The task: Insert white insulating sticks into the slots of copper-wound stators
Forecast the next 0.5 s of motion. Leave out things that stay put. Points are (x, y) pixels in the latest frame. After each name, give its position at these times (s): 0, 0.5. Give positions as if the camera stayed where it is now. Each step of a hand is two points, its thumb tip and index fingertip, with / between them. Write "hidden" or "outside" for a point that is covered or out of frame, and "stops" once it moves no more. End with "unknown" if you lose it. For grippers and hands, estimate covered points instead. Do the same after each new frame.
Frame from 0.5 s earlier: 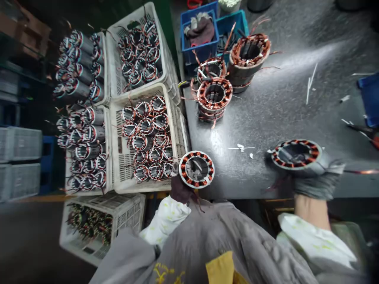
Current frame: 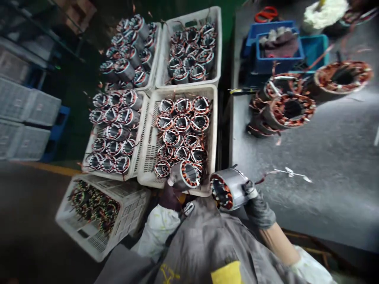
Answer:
copper-wound stator: (229, 189) (180, 154)
right hand: (242, 182)/(233, 182) (183, 161)/(187, 154)

